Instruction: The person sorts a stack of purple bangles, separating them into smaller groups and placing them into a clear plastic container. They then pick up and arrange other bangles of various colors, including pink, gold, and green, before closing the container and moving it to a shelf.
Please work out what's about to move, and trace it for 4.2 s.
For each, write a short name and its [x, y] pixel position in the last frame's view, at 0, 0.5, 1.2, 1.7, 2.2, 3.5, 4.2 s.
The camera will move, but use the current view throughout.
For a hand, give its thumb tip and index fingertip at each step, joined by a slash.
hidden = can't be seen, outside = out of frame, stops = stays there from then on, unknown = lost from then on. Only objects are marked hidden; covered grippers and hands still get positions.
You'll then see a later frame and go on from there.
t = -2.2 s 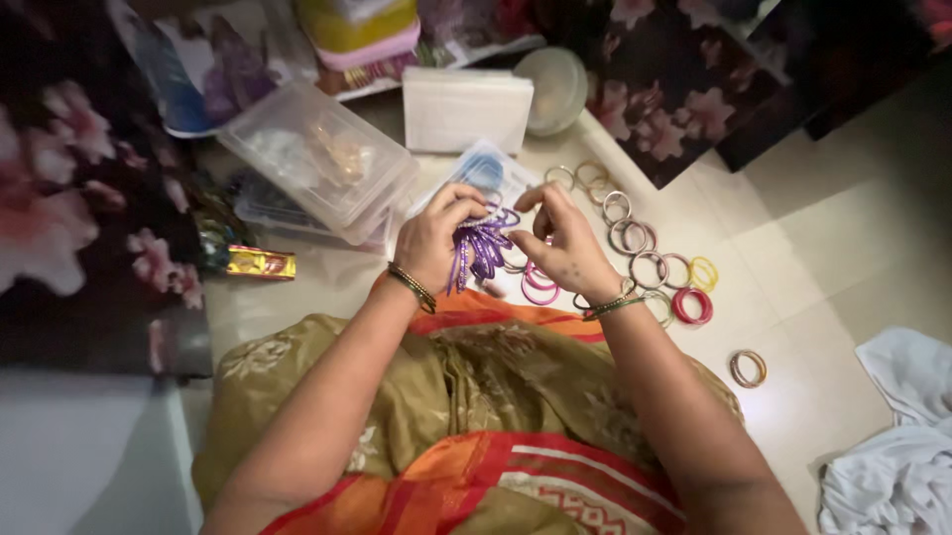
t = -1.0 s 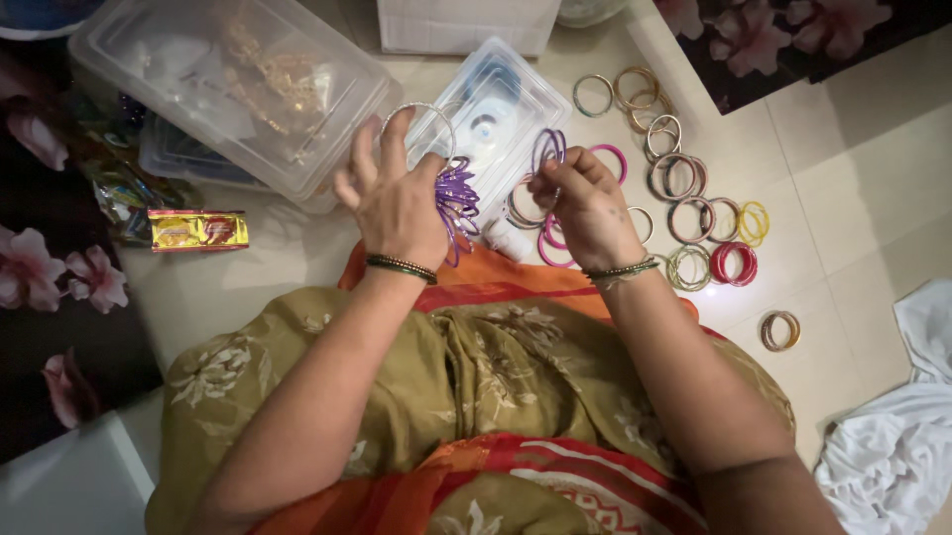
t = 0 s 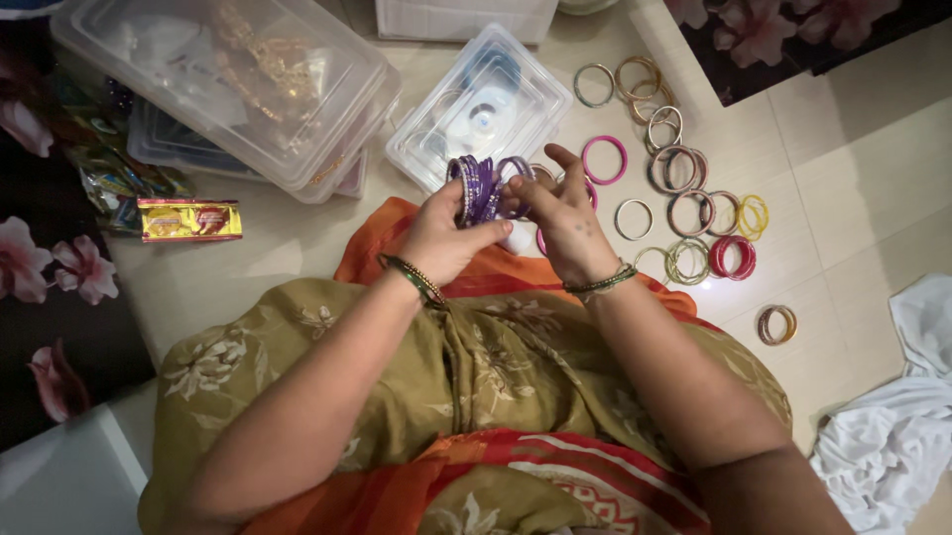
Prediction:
stack of purple bangles: [476, 190] [483, 184] [499, 180] [498, 181] [514, 207] [534, 219] [552, 180]
left hand: [503, 224]/[504, 188] [493, 202]/[502, 188] [503, 220]/[506, 221] [503, 216]/[504, 222] [469, 184]/[479, 159] [493, 201]/[480, 177] [443, 176]/[449, 177]
right hand: [522, 184]/[547, 150] [511, 195]/[535, 148] [505, 201]/[542, 133] [504, 204]/[543, 130] [532, 241]/[527, 129] [545, 206]/[544, 180] [569, 184]/[572, 143]

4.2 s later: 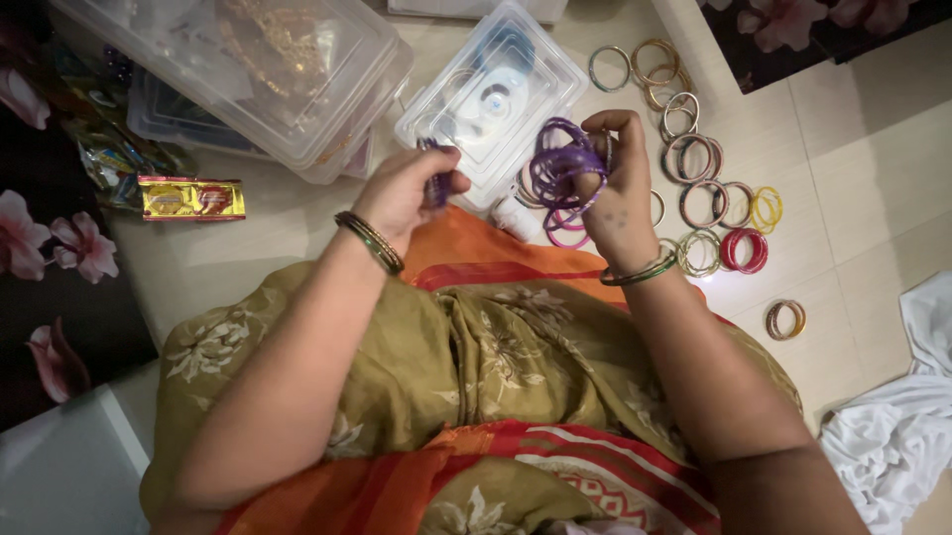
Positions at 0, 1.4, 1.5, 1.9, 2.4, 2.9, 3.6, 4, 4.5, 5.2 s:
stack of purple bangles: [564, 163] [543, 155] [539, 148] [497, 156] [512, 170] [508, 181] [508, 164] [565, 138] [492, 159] [491, 156]
left hand: [449, 157]/[455, 158] [474, 171]/[483, 149] [486, 175]/[489, 154] [494, 175]/[498, 166] [475, 172]/[477, 151] [487, 170]/[475, 156] [464, 171]/[455, 170] [452, 155]/[464, 150] [490, 173]/[496, 163] [499, 173]/[501, 160]
right hand: [581, 169]/[586, 125] [552, 165]/[575, 104] [543, 173]/[575, 103] [514, 190]/[548, 111] [534, 198]/[552, 110] [542, 188]/[533, 123] [515, 164]/[528, 135] [550, 153]/[577, 106] [507, 192]/[532, 113] [506, 187]/[541, 109]

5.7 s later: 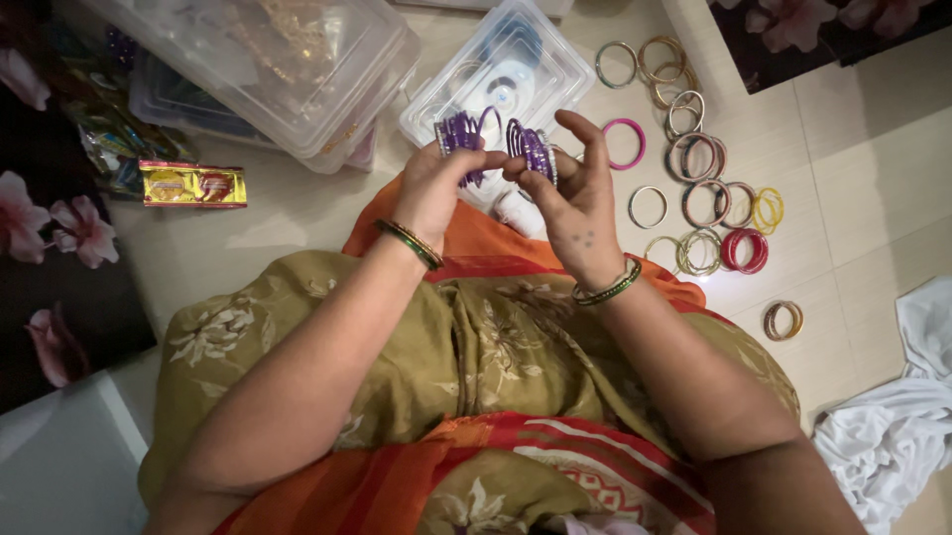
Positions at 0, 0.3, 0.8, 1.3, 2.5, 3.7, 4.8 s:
stack of purple bangles: [498, 146] [497, 149] [490, 160] [451, 139] [440, 132] [465, 132] [500, 167]
left hand: [478, 151]/[487, 143] [494, 163]/[493, 146] [505, 170]/[507, 170] [485, 156]/[479, 132] [481, 159]/[463, 119] [502, 169]/[480, 136] [478, 159]/[501, 155]
right hand: [529, 176]/[559, 118] [532, 173]/[561, 116] [516, 194]/[543, 126] [551, 177]/[565, 130] [583, 165]/[583, 135] [560, 192]/[560, 153] [556, 185]/[562, 131]

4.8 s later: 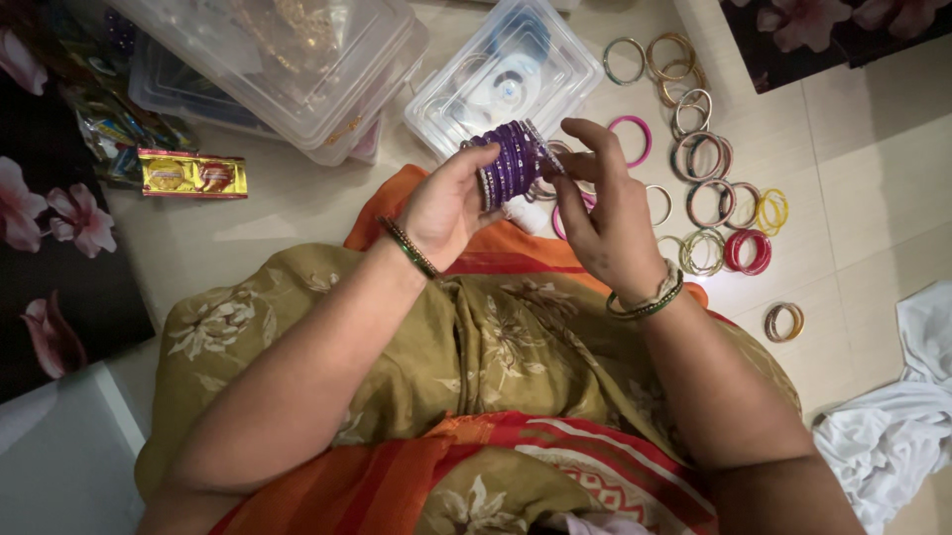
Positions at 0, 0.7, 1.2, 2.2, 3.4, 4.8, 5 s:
stack of purple bangles: [509, 160] [514, 179] [511, 168] [509, 169] [530, 171] [527, 181] [540, 184]
left hand: [486, 152]/[509, 149] [515, 171]/[543, 175] [528, 191]/[547, 183] [518, 190]/[533, 195] [529, 189]/[548, 173] [535, 192]/[526, 180] [549, 212]/[541, 197]
right hand: [565, 180]/[573, 126] [605, 157]/[600, 119] [591, 166]/[598, 105] [602, 149]/[609, 117] [582, 177]/[580, 155] [564, 178]/[582, 169] [564, 172]/[615, 143]

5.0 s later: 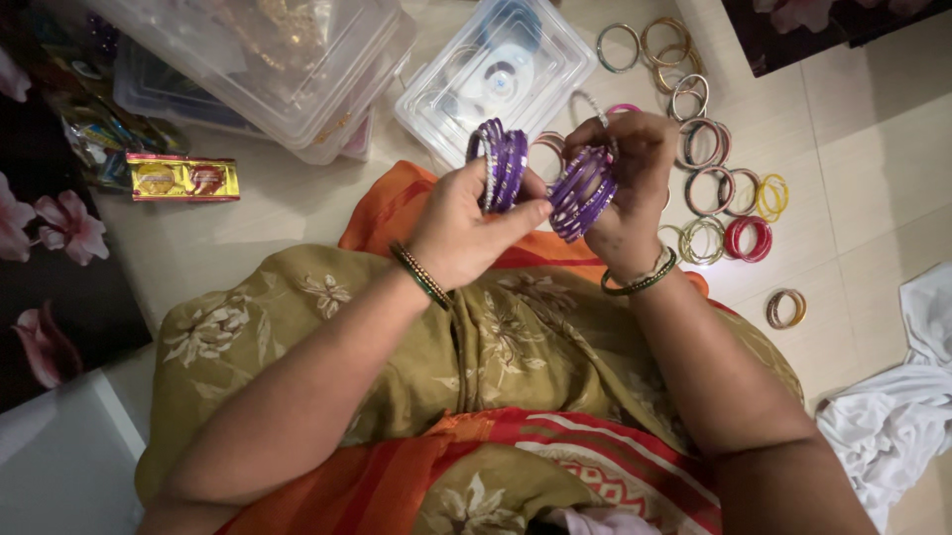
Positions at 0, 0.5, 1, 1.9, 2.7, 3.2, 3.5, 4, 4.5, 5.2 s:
stack of purple bangles: [535, 178] [537, 183] [490, 163] [526, 178] [526, 193] [524, 189] [507, 167] [494, 150] [479, 163] [569, 125]
left hand: [545, 207]/[537, 191] [562, 236]/[541, 206] [491, 154]/[513, 151] [499, 162]/[543, 161] [507, 182]/[538, 185] [515, 190]/[529, 189] [502, 159]/[530, 150] [489, 147]/[517, 130] [530, 187]/[520, 189] [536, 223]/[526, 168]
right hand: [561, 165]/[613, 135] [530, 177]/[585, 119] [585, 128]/[587, 104] [529, 223]/[549, 105] [529, 239]/[503, 152] [521, 231]/[497, 149] [495, 226]/[526, 107] [480, 222]/[539, 101] [494, 186]/[536, 107] [565, 146]/[625, 61]

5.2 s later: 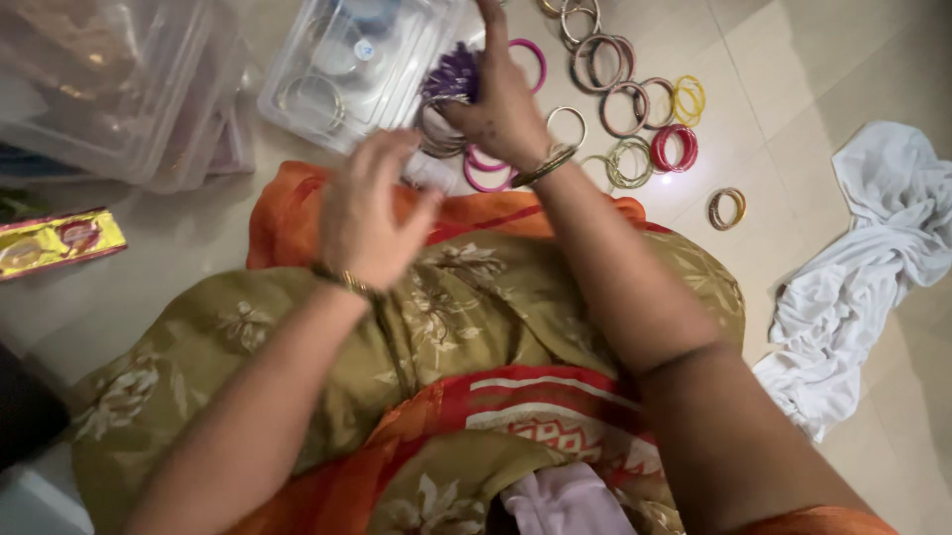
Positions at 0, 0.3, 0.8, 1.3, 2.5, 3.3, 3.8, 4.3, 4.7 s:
stack of purple bangles: [452, 82] [479, 112] [476, 95] [478, 91] [382, 114] [381, 112] [380, 112] [378, 108] [398, 112]
left hand: [436, 193]/[411, 139] [384, 191]/[350, 102] [398, 170]/[388, 134] [380, 167]/[359, 98] [390, 135]/[392, 117] [385, 132]/[392, 114] [384, 131]/[389, 117] [378, 125]/[381, 116] [365, 113]/[368, 102]
right hand: [456, 105]/outside [485, 110]/[508, 23] [490, 55]/[517, 19] [494, 59]/[520, 27] [405, 145]/[417, 51] [390, 148]/[404, 47] [390, 144]/[407, 46] [392, 139]/[409, 43] [436, 93]/[435, 43]

